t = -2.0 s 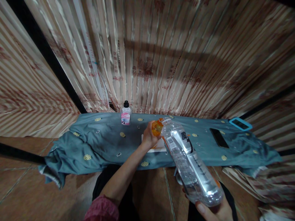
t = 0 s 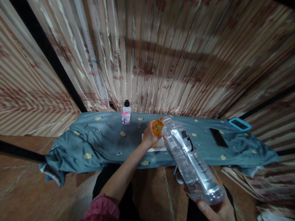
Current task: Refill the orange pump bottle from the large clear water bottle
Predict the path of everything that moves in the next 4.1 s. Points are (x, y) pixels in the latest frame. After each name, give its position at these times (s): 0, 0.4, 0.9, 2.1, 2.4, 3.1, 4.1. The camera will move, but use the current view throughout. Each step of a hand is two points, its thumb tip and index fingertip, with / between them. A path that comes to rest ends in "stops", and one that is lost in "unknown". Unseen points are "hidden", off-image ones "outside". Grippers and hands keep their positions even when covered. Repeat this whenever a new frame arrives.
right hand: (198, 192)/(202, 171) (198, 193)/(204, 171) (198, 195)/(202, 172) (196, 196)/(204, 172) (194, 196)/(203, 172) (195, 195)/(201, 170) (199, 201)/(199, 170)

